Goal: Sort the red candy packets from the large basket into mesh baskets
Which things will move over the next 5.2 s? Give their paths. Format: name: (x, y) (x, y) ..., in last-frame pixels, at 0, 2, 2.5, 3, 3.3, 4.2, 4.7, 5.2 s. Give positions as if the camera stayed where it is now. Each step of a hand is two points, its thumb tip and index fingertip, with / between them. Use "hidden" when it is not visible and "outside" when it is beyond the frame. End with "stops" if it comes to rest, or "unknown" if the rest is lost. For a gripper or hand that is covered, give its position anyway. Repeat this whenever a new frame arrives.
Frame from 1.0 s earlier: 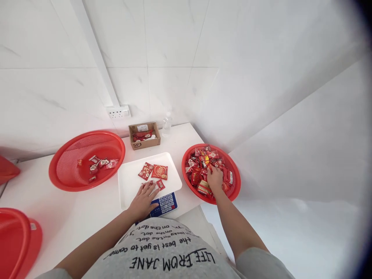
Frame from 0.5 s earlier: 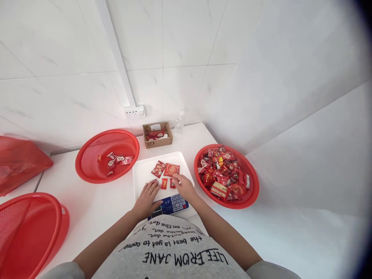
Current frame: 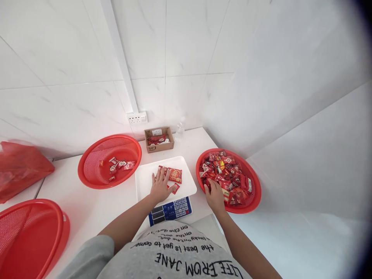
red mesh basket: (110, 161) hidden (0, 241) stops
red mesh basket: (26, 240) (26, 240) (56, 229) (78, 221) (95, 184) stops
small orange-red candy: (164, 189) (164, 189) (164, 189) (164, 189) (164, 189) (164, 189) (164, 189) (157, 187)
dark red candy with white label: hidden (157, 187) (157, 187) (157, 187) (157, 187) (140, 181) (119, 192) (119, 192)
right hand: (207, 185)/(207, 180) (207, 185)/(205, 182) (207, 186)/(206, 182) (207, 186)/(206, 183) (207, 186)/(206, 183) (185, 191)/(183, 184) (169, 193)/(167, 188) (173, 189)/(170, 186)

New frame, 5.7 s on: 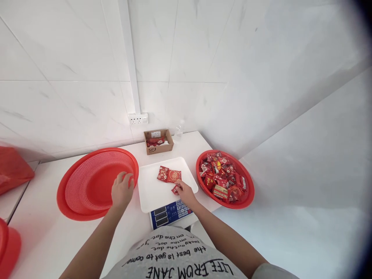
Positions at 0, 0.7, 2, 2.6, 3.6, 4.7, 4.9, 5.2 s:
red packet with gold heart: (174, 176) (172, 177) (169, 183) (172, 188) (172, 192) stops
small orange-red candy: (132, 189) (88, 192) stops
small red candy: (175, 190) hidden hidden (113, 193) stops
left hand: (134, 180)/(135, 177) (126, 182)/(123, 176) (132, 177)/(122, 171) (170, 186)/(170, 186) (180, 195)/(179, 197) (169, 182)/(170, 185) (168, 180)/(171, 184) (173, 187)/(175, 188)
right hand: (176, 187)/(173, 183) (174, 182)/(173, 172) (168, 186)/(170, 182) (170, 188)/(174, 191) (180, 194)/(183, 203) (180, 183)/(182, 189) (182, 179)/(183, 186) (184, 180)/(183, 190)

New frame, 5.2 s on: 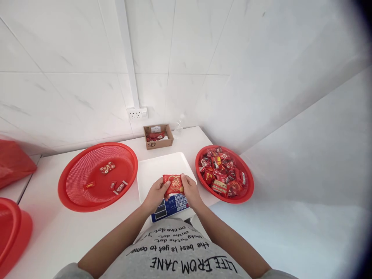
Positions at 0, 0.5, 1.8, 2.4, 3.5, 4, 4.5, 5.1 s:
red packet with gold heart: (173, 184) (175, 185) (166, 191) (117, 174) stops
red packet with yellow characters: hidden hidden hidden (210, 179) (219, 179) (207, 185) (183, 180) (167, 187)
left hand: (171, 180)/(173, 182) (170, 182)/(169, 184) (165, 184)/(165, 184) (140, 180)/(142, 176) (222, 177)/(219, 181) (211, 182)/(209, 186) (172, 178)/(175, 184) (161, 174)/(168, 176)
right hand: (183, 174)/(182, 184) (184, 178)/(181, 184) (177, 188)/(176, 187) (208, 181)/(211, 173) (235, 168)/(226, 171) (217, 175)/(214, 176) (193, 178)/(191, 184) (172, 188)/(172, 191)

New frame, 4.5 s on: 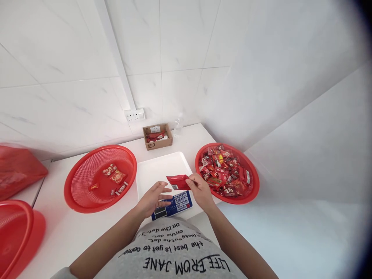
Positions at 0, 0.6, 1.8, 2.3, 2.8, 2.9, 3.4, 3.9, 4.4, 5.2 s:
red packet with yellow characters: (178, 182) (162, 189) (152, 179) stops
red packet with white dots: hidden hidden hidden hidden hidden hidden hidden hidden (178, 190) (170, 186)
pinkish-red candy packet: hidden hidden hidden hidden hidden hidden hidden hidden (184, 207) (183, 176)
left hand: (166, 181)/(169, 186) (154, 177)/(161, 178) (148, 187)/(146, 180) (152, 189)/(151, 183) (177, 189)/(176, 183) (183, 190)/(181, 185) (193, 191)/(192, 186) (184, 195)/(184, 190) (175, 188)/(176, 186) (172, 185)/(172, 186)
right hand: (186, 181)/(185, 186) (165, 191)/(166, 194) (210, 181)/(208, 181) (217, 172)/(226, 164) (215, 169)/(218, 163) (215, 168)/(217, 163) (216, 172)/(215, 169) (224, 165)/(223, 165) (179, 193)/(179, 192) (187, 175)/(190, 169)

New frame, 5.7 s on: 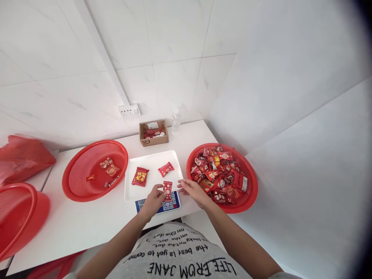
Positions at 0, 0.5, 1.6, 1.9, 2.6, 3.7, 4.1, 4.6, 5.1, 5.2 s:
red packet with yellow characters: (140, 177) (140, 177) (140, 177) (140, 177) (145, 171) (143, 176) stops
red packet with white dots: (167, 190) (156, 184) (150, 181) (150, 181) (153, 177) (152, 181) stops
small orange-red candy: hidden hidden (206, 178) (164, 184) (161, 182) stops
left hand: (167, 192)/(164, 188) (157, 184)/(152, 180) (150, 188)/(150, 182) (144, 188)/(146, 182) (151, 186)/(154, 175) (156, 191)/(157, 181) (160, 192)/(161, 182) (159, 196)/(160, 186) (163, 198)/(164, 188) (164, 198)/(165, 189)
right hand: (180, 183)/(178, 183) (213, 177)/(213, 171) (202, 176)/(201, 176) (167, 184)/(167, 186) (162, 178)/(162, 167) (210, 172)/(209, 172) (205, 178)/(205, 171) (200, 171)/(204, 167) (201, 175)/(203, 172) (202, 174)/(204, 172)

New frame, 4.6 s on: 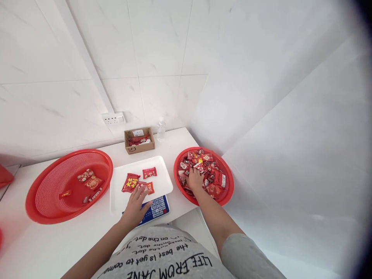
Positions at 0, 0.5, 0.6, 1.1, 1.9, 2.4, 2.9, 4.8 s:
red candy with white label: hidden hidden hidden hidden (153, 200) (154, 181) (151, 178) (151, 178)
left hand: (149, 201)/(149, 191) (154, 203)/(154, 193) (154, 203)/(155, 193) (152, 206)/(153, 197) (152, 199)/(152, 196) (138, 194)/(140, 185) (139, 195)/(139, 184) unknown
right hand: (186, 173)/(190, 169) (187, 177)/(190, 174) (189, 176)/(190, 174) (190, 173)/(191, 170) (153, 194)/(155, 194) (157, 190)/(153, 183) (153, 192)/(148, 187) (164, 190)/(161, 187)

